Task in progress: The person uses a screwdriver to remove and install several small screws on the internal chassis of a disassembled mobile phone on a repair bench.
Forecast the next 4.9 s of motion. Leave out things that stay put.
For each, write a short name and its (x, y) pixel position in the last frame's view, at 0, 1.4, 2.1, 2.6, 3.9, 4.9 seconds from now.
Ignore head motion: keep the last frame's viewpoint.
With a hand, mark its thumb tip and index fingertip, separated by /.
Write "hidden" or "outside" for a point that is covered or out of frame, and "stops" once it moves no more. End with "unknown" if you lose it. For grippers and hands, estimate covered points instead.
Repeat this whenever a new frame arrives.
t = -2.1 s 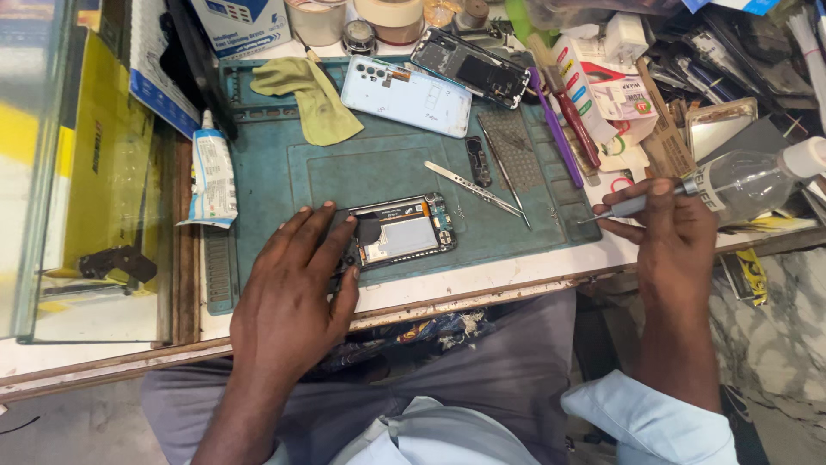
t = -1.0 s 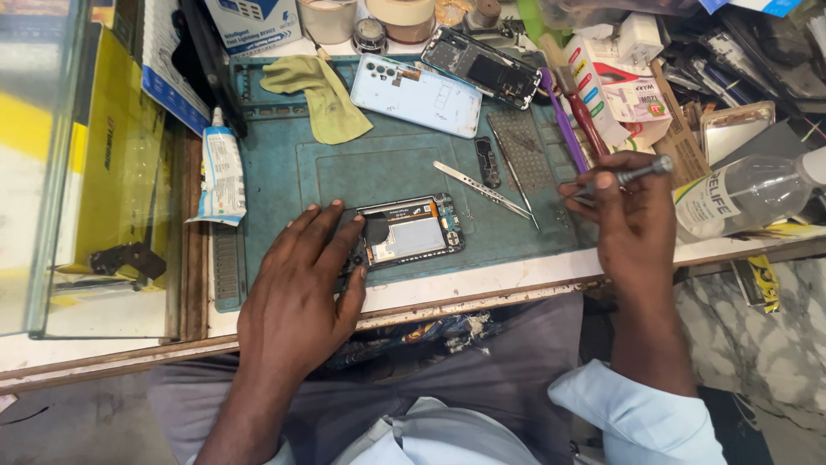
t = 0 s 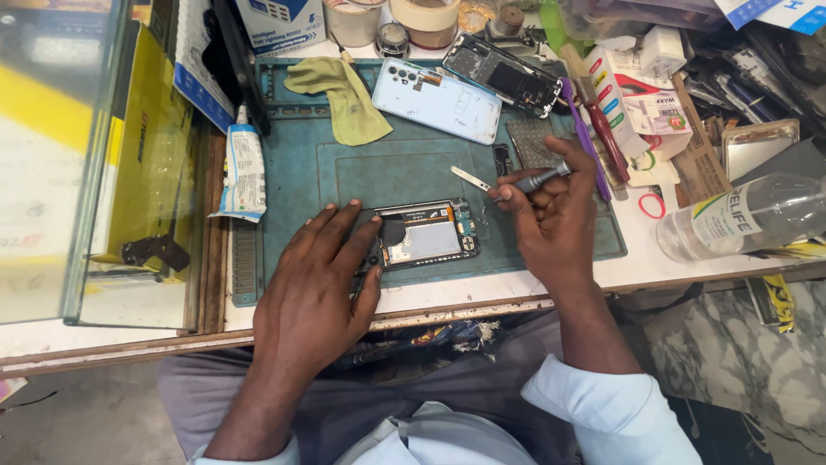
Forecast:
grey precision screwdriver: (533, 182) (520, 212) (492, 221) (434, 243) (417, 238) (408, 241)
left hand: (371, 271)/(371, 220) (370, 270)/(370, 219) (381, 274)/(371, 228) (383, 277)/(374, 258) (357, 273)/(365, 249) (371, 263)/(362, 251)
right hand: (508, 189)/(549, 139) (495, 223)/(540, 171) (469, 229)/(518, 183) (410, 260)/(447, 215) (403, 252)/(418, 197) (396, 261)/(403, 210)

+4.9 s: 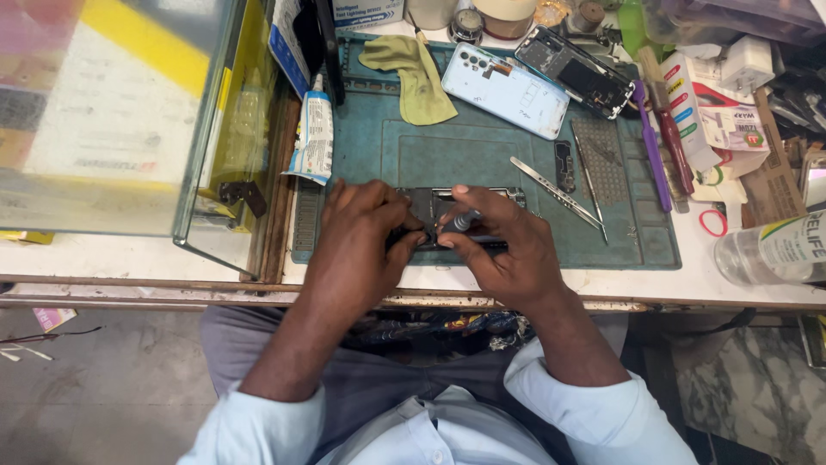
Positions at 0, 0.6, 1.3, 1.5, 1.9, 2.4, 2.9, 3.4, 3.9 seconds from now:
grey precision screwdriver: (460, 223) (467, 222) (465, 216) (462, 219) (474, 218) (464, 223) (460, 223) (483, 214) (473, 221)
left hand: (417, 242)/(410, 229) (440, 224)/(426, 205) (416, 238)/(413, 214) (417, 239)/(412, 213) (416, 239)/(412, 215) (416, 238)/(412, 214) (417, 238)/(413, 215) (415, 233)/(416, 211) (409, 228)/(416, 212)
right hand: (444, 243)/(460, 192) (448, 239)/(468, 192) (452, 233)/(458, 176) (451, 239)/(459, 187) (444, 231)/(475, 178) (448, 238)/(468, 187) (446, 237)/(460, 185) (468, 226)/(505, 173) (458, 234)/(481, 190)

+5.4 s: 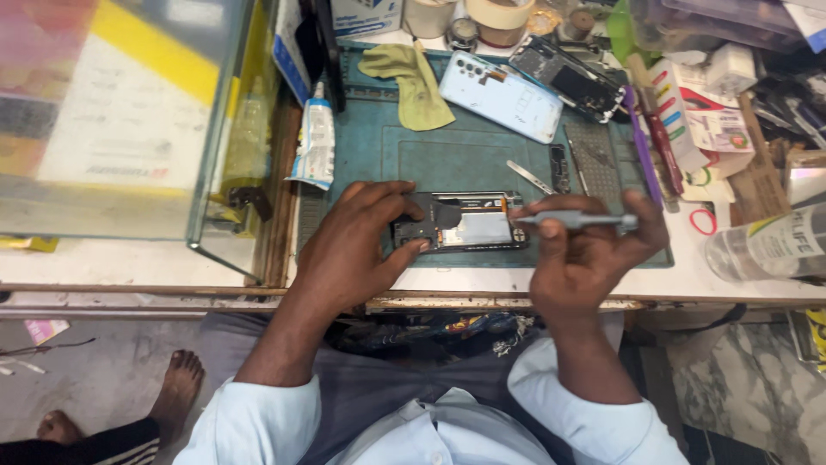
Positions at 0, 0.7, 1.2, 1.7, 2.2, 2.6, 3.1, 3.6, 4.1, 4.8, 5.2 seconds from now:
grey precision screwdriver: (576, 220) (574, 210) (577, 211) (568, 213) (572, 211) (562, 214) (564, 216) (561, 217) (558, 218) (565, 216) (576, 213)
right hand: (545, 216)/(617, 200) (553, 213)/(605, 176) (557, 212)/(611, 174) (546, 215)/(591, 176) (552, 213)/(601, 176) (541, 218)/(585, 179) (543, 221)/(588, 183) (539, 222)/(585, 184) (537, 223)/(582, 185) (543, 220)/(589, 184) (551, 214)/(606, 182)

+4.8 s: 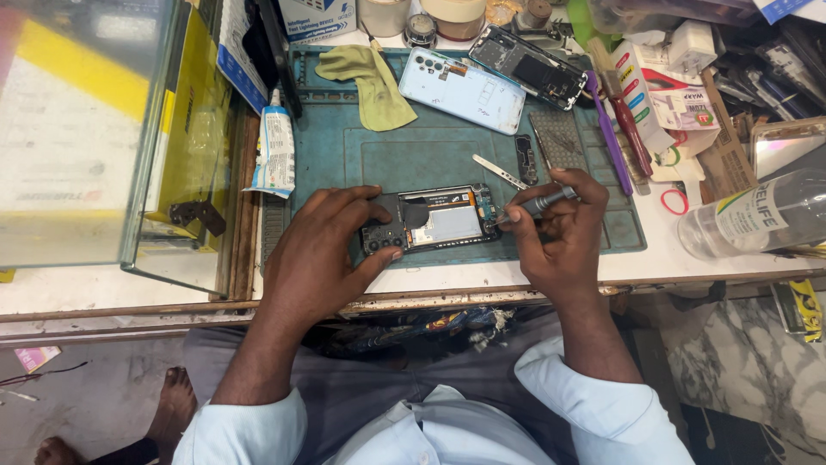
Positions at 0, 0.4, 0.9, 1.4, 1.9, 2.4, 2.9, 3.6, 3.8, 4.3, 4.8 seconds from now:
grey precision screwdriver: (534, 205) (545, 201) (537, 203) (536, 201) (537, 199) (540, 198) (540, 199) (539, 201) (544, 198) (554, 196) (470, 164)
right hand: (514, 210)/(555, 172) (522, 204)/(571, 168) (515, 208)/(553, 167) (515, 205)/(553, 165) (517, 204)/(554, 161) (520, 201)/(561, 158) (519, 202)/(559, 159) (517, 205)/(557, 160) (522, 203)/(566, 161) (533, 194)/(582, 164) (447, 179)/(487, 129)

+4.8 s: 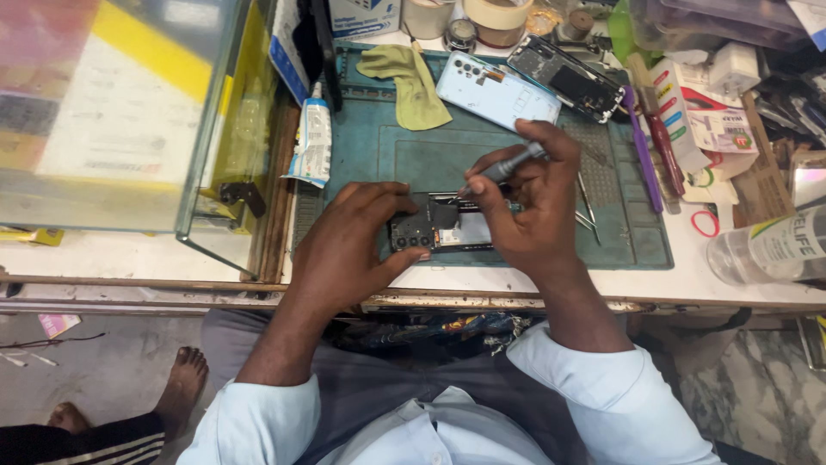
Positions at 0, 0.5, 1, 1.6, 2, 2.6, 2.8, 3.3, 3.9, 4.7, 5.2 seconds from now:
grey precision screwdriver: (502, 169) (467, 185) (464, 187) (463, 189) (459, 191) (444, 198) (450, 184) (453, 183) (445, 202) (453, 202) (602, 193)
open phone chassis with grey battery: (452, 222) (448, 222) (448, 222) (449, 222) (449, 222) (450, 222) (451, 224) (451, 223) (447, 222) (452, 222) (473, 216)
left hand: (422, 256)/(411, 206) (425, 257)/(415, 204) (427, 256)/(413, 204) (426, 257)/(411, 206) (427, 256)/(411, 205) (424, 255)/(407, 205) (426, 256)/(410, 207) (424, 257)/(410, 208) (422, 256)/(411, 205) (422, 256)/(408, 211) (438, 251)/(428, 203)
right hand: (477, 182)/(522, 135) (447, 204)/(470, 147) (444, 205)/(464, 150) (443, 204)/(464, 151) (437, 209)/(456, 155) (440, 215)/(433, 169) (440, 200)/(442, 146) (440, 206)/(445, 148) (433, 220)/(438, 161) (433, 224)/(450, 162) (576, 198)/(652, 144)

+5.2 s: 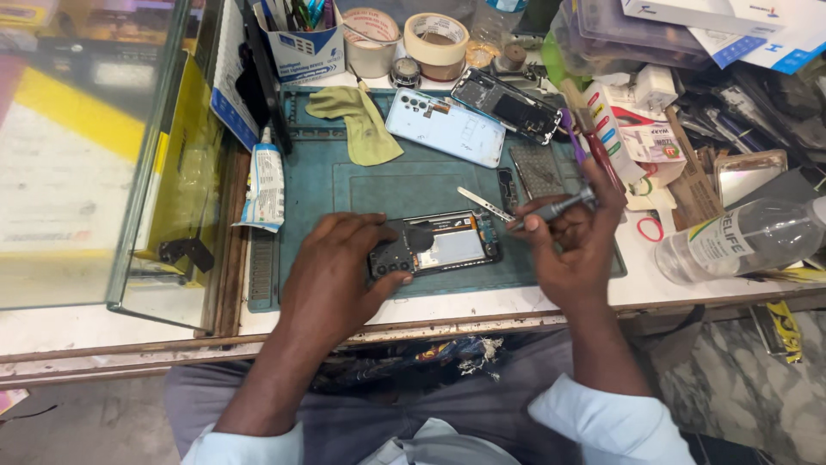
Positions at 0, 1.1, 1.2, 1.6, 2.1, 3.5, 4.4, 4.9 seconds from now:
grey precision screwdriver: (552, 211) (548, 204) (549, 204) (544, 205) (533, 209) (434, 225) stops
open phone chassis with grey battery: (434, 244) (415, 240) (413, 228) (413, 219) (425, 212) (417, 204) stops
left hand: (403, 282)/(389, 235) (382, 271)/(369, 224) (384, 259)/(369, 213) (382, 250)/(367, 203) (400, 248)/(381, 195) (395, 251)/(387, 243) (389, 245)/(389, 240) (388, 247)/(388, 242)
right hand: (530, 217)/(590, 162) (525, 210)/(575, 161) (526, 210)/(574, 162) (521, 213)/(573, 162) (513, 219)/(549, 170) (418, 240)/(447, 189) stops

